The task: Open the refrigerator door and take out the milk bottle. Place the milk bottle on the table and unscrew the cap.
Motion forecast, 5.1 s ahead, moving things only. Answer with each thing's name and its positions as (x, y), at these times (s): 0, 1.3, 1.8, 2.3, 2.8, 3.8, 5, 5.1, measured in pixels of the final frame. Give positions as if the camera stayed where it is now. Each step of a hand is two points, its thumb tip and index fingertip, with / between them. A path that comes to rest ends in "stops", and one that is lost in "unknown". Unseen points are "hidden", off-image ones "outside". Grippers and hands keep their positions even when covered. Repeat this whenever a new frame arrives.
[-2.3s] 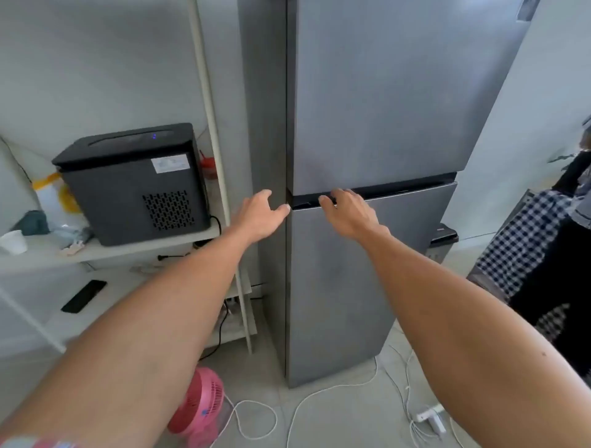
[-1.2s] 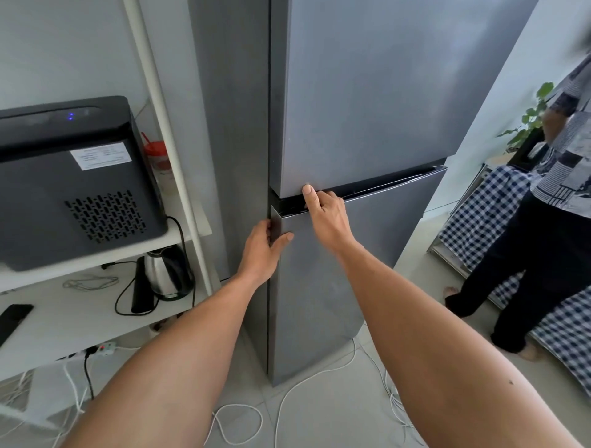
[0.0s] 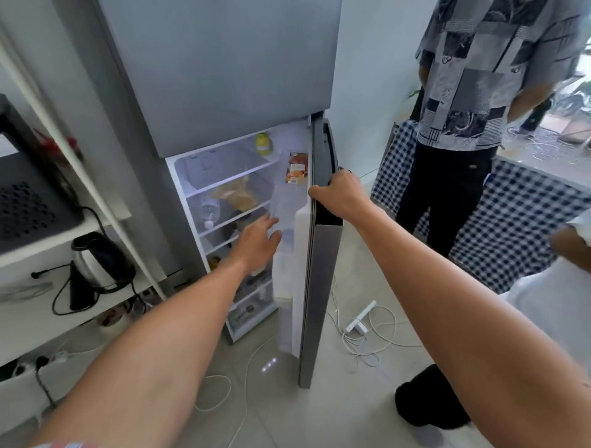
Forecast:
gray lower refrigerator door: (316, 249) (340, 221) (344, 210) (358, 227) (324, 252) (197, 232) (174, 232) (174, 232)
white plastic milk bottle: hidden (353, 264) (339, 268) (319, 264) (265, 257) (146, 233) (197, 219) (218, 221)
blue bottle cap: hidden (358, 237) (319, 249) (310, 224) (260, 207) (129, 184) (191, 160) (217, 162)
left hand: (279, 231)/(278, 220) (344, 247)/(349, 265) (314, 251)/(324, 257) (299, 231)/(310, 244) (245, 212)/(251, 229) (116, 195)/(128, 216) (172, 168)/(170, 196) (197, 169)/(192, 197)
right hand: (315, 191)/(333, 196) (418, 181)/(423, 191) (419, 180)/(423, 190) (418, 181)/(423, 188) (365, 204)/(372, 215) (200, 190)/(192, 171) (221, 217)/(203, 231) (244, 221)/(224, 232)

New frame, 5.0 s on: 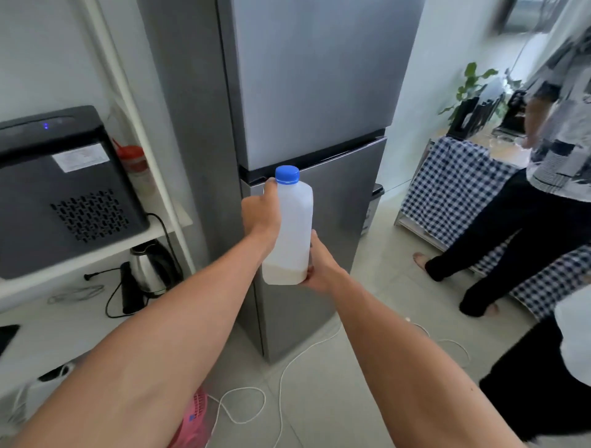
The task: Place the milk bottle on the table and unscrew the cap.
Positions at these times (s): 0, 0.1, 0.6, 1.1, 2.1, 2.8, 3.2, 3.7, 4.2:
white plastic milk bottle: (288, 231) (309, 234) (492, 298) outside hidden hidden hidden hidden hidden
blue bottle cap: (287, 174) (312, 177) (528, 232) outside hidden hidden hidden hidden hidden
left hand: (275, 181)/(270, 208) (298, 183)/(292, 210) (510, 233)/(493, 266) outside unknown
right hand: (306, 230)/(287, 243) (329, 234)/(307, 245) (530, 312)/(481, 315) outside unknown

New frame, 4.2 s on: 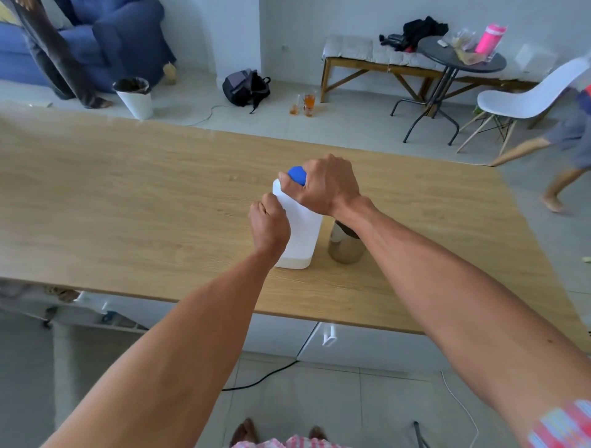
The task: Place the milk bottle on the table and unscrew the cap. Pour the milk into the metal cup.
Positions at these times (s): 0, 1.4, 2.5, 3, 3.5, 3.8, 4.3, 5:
blue bottle cap: (298, 176) (301, 174) (375, 235) (351, 275) (346, 282) stops
left hand: (273, 203)/(271, 216) (270, 204)/(279, 220) (272, 205)/(274, 219) (271, 205)/(274, 220) (274, 204)/(276, 220) (273, 203)/(276, 220) (274, 204)/(277, 219) (313, 179)/(303, 195)
right hand: (283, 175)/(319, 187) (281, 178)/(307, 165) (364, 241)/(379, 238) (344, 282)/(353, 270) (367, 262)/(373, 260) (386, 231)/(379, 233) (372, 244)/(367, 250) (367, 252)/(358, 253)

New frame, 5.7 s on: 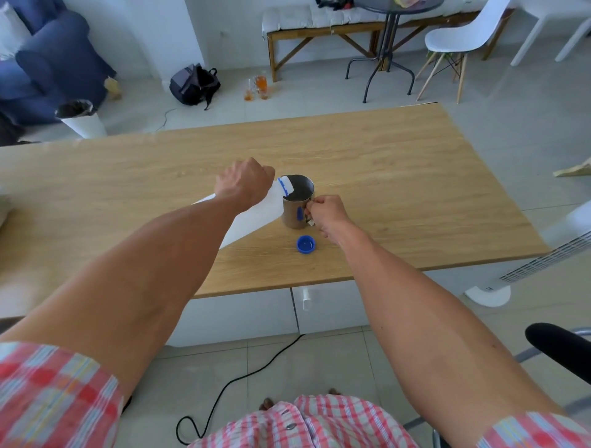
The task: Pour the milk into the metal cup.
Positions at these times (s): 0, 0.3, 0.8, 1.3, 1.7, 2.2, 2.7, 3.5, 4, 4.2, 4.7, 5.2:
white plastic milk bottle: (242, 212) (238, 211) (229, 209) (227, 206) (226, 204) stops
left hand: (260, 169)/(252, 187) (259, 170)/(253, 187) (260, 168)/(252, 184) (261, 168)/(255, 181) (261, 167)/(255, 180) (262, 166)/(256, 180) stops

